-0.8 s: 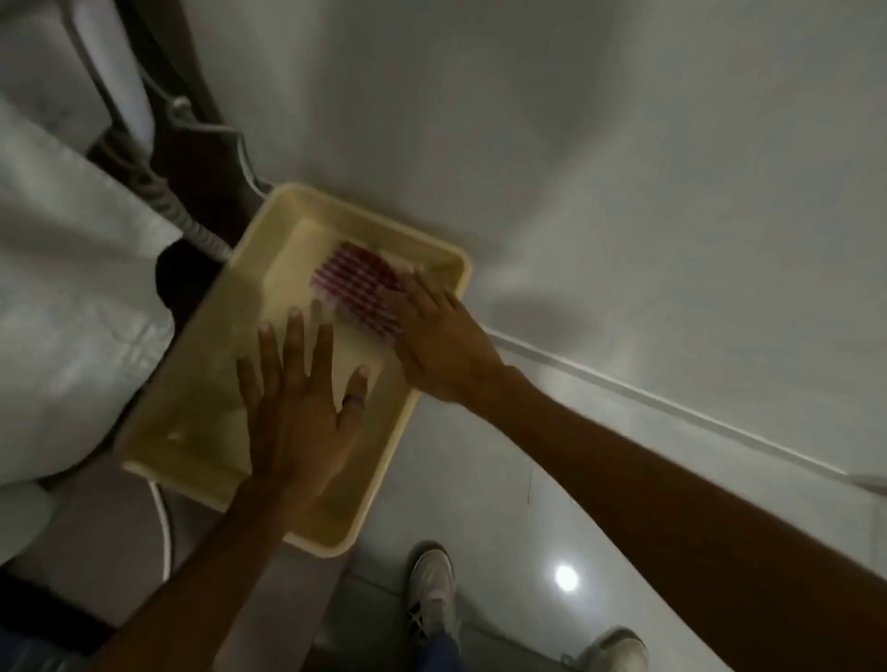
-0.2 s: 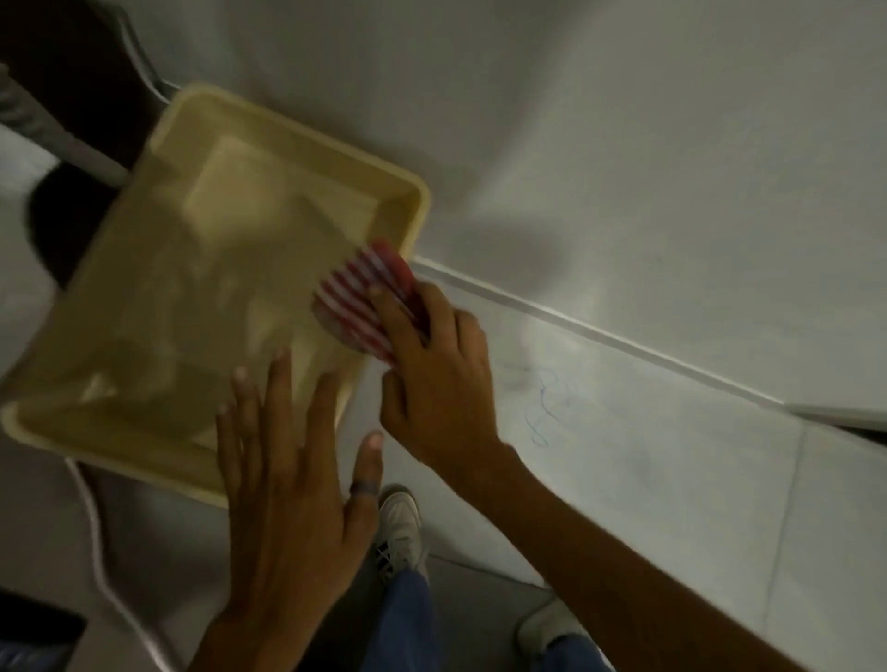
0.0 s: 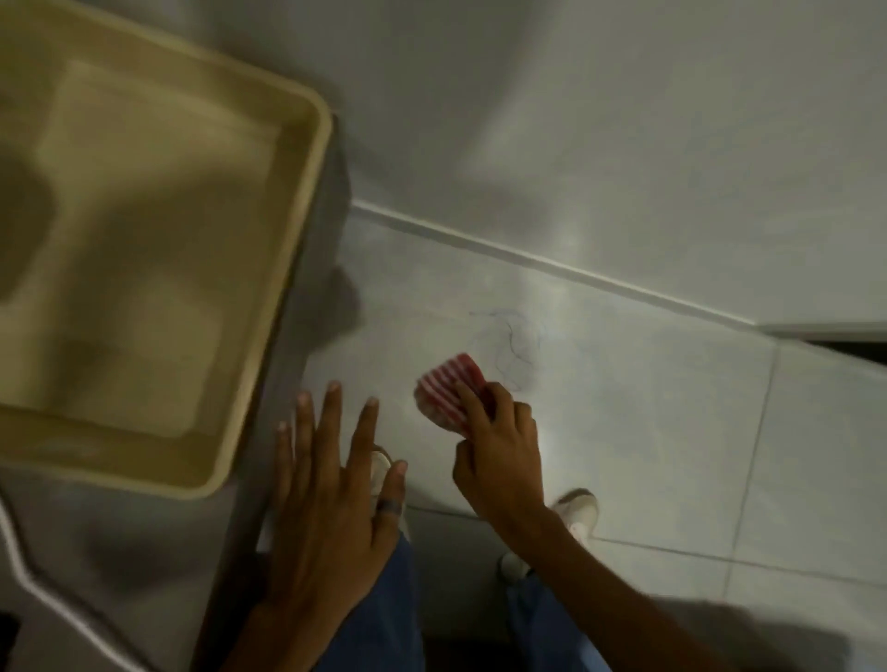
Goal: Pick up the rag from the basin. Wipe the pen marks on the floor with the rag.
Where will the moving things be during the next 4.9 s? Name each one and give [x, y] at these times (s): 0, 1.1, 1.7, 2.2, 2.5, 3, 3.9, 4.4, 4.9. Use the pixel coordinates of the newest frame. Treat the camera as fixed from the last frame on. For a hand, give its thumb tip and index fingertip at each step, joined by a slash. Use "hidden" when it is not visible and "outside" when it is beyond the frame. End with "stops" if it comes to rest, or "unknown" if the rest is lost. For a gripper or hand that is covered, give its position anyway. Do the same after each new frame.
red and white striped rag: [453, 394] [548, 335] [527, 315] [500, 313] [485, 312] [475, 360] [524, 369] [512, 361] [556, 330]
left hand: [397, 468]/[366, 398] [445, 363]/[436, 335] stops
right hand: [461, 447]/[465, 388] [532, 346]/[547, 321] [511, 323]/[518, 294] [484, 317]/[496, 290] [471, 317]/[484, 292] [456, 367]/[473, 339] [515, 381]/[519, 354] [498, 376]/[503, 348] [545, 341]/[547, 313]

